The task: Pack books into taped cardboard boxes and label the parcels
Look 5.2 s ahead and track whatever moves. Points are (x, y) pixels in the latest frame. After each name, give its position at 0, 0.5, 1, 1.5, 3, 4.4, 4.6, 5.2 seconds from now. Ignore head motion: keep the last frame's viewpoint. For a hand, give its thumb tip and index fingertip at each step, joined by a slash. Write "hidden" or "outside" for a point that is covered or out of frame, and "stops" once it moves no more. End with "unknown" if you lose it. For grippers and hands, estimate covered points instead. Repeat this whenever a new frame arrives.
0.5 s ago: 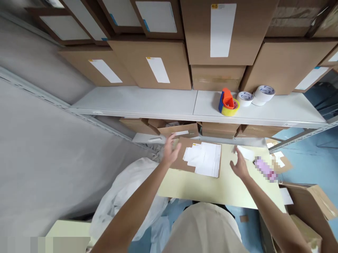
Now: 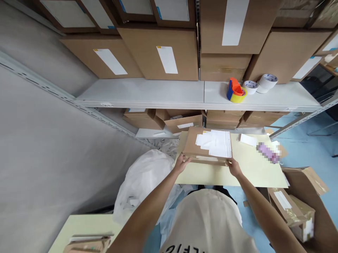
small taped cardboard box: (208, 146) (216, 157) stops
white adhesive label: hidden hidden hidden hidden (250, 133) (234, 130) (239, 130) (252, 133)
left hand: (192, 157)/(190, 152) (200, 152)/(197, 153) (201, 151)/(194, 141) (239, 143)/(237, 136) (247, 135)/(247, 137) (238, 126)/(238, 129) (238, 124)/(239, 126) (249, 137)/(243, 137)
right hand: (227, 160)/(224, 159) (236, 156)/(237, 162) (234, 153)/(237, 157) (246, 146)/(246, 142) (252, 138)/(254, 133) (250, 136)/(246, 131) (249, 133)/(249, 125) (258, 135)/(262, 128)

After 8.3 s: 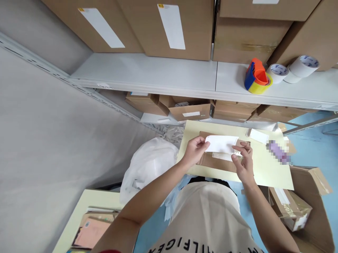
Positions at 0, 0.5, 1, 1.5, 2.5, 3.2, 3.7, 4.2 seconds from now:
small taped cardboard box: (223, 153) (223, 153) (223, 153) (223, 153) (223, 153) (221, 152) (224, 152) outside
white adhesive label: (221, 144) (227, 161) (226, 152) (224, 152) (224, 152) (224, 152) (230, 154) outside
left hand: (211, 143)/(207, 146) (214, 155)/(212, 160) (214, 148)/(208, 140) (213, 149)/(208, 140) (216, 167)/(221, 150) (210, 153)/(202, 136) (216, 149)/(203, 134) (325, 186)/(313, 160)
right hand: (231, 154)/(230, 148) (236, 163)/(233, 165) (235, 154)/(232, 155) (232, 154)/(230, 155) (227, 163)/(230, 149) (241, 159)/(252, 152) (242, 159)/(251, 152) outside

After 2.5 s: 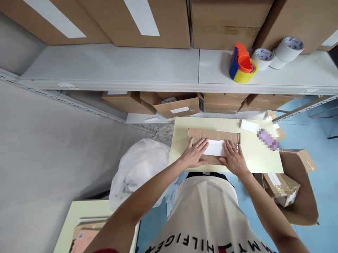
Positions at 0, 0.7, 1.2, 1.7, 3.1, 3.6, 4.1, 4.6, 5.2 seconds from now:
small taped cardboard box: (213, 146) (212, 147) (211, 145) (290, 172) (290, 182) (275, 180) stops
white adhesive label: (214, 148) (216, 147) (207, 145) (259, 165) (278, 176) (272, 175) stops
left hand: (208, 162)/(212, 145) (201, 149)/(191, 133) (206, 145)/(192, 131) (310, 168)/(299, 145) (314, 190)/(315, 183) (250, 160)/(249, 150) (192, 192)/(187, 184) outside outside
right hand: (219, 157)/(221, 143) (231, 152)/(243, 143) (233, 152)/(242, 143) outside (336, 211)/(332, 205) (276, 166)/(275, 158) (206, 165)/(204, 161) outside (117, 252)/(109, 250)

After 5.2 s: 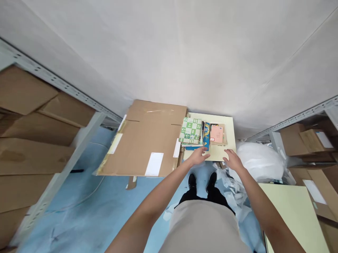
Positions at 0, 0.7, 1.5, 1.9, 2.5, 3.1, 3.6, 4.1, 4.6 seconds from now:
blue picture book: (204, 138) (204, 136) (205, 136) (209, 137) (226, 139) (273, 192) (326, 246) outside outside
left hand: (210, 155)/(208, 150) (190, 139)/(180, 136) (201, 148)/(206, 138) (201, 149)/(205, 138) (215, 142)/(217, 140) (267, 189)/(261, 184) (311, 232)/(300, 226) (322, 233)/(308, 230) (326, 236)/(312, 233)
right hand: (224, 157)/(223, 150) (202, 147)/(203, 140) (203, 142)/(203, 141) (213, 140)/(212, 139) (235, 151)/(236, 151) (298, 207)/(296, 194) outside outside outside

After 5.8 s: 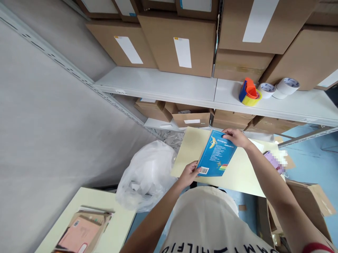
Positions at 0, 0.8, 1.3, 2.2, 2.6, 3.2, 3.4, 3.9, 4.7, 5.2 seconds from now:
blue picture book: (217, 154) (219, 157) (219, 155) (216, 151) (217, 147) (213, 148) (213, 153) (212, 153) (196, 149) (196, 149)
left hand: (202, 168)/(202, 165) (204, 173)/(205, 171) (205, 170)/(206, 167) (199, 161)/(205, 157) (208, 156)/(210, 155) (198, 149)/(201, 147) (199, 153)/(201, 149) (197, 157)/(198, 152) (184, 152)/(186, 149) (182, 160)/(185, 153)
right hand: (221, 136)/(220, 136) (233, 141)/(233, 137) (234, 139)/(234, 136) (230, 133)/(230, 132) (218, 133)/(218, 133) (226, 156)/(224, 145) (226, 160)/(226, 151) (223, 160)/(222, 152) (202, 153)/(202, 153) (201, 160)/(203, 157)

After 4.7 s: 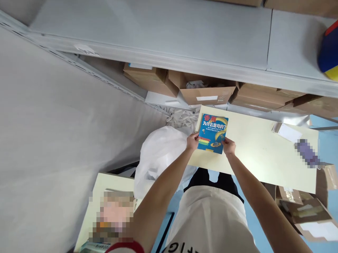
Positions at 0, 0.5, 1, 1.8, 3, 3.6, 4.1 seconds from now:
blue picture book: (212, 133) (212, 132) (211, 128) (211, 124) stops
orange and blue dispenser with yellow tape: (330, 53) hidden hidden (332, 50) (280, 156) (278, 156) (281, 158)
left hand: (199, 137)/(201, 133) (197, 146)/(200, 137) (196, 141)/(199, 132) outside/(335, 46) (278, 165)/(274, 158) (272, 167)/(271, 156) (245, 170)/(240, 159)
right hand: (221, 140)/(220, 138) (220, 148)/(221, 142) (219, 142)/(219, 138) outside (283, 167)/(285, 161) (279, 166)/(281, 158) (267, 161)/(270, 151)

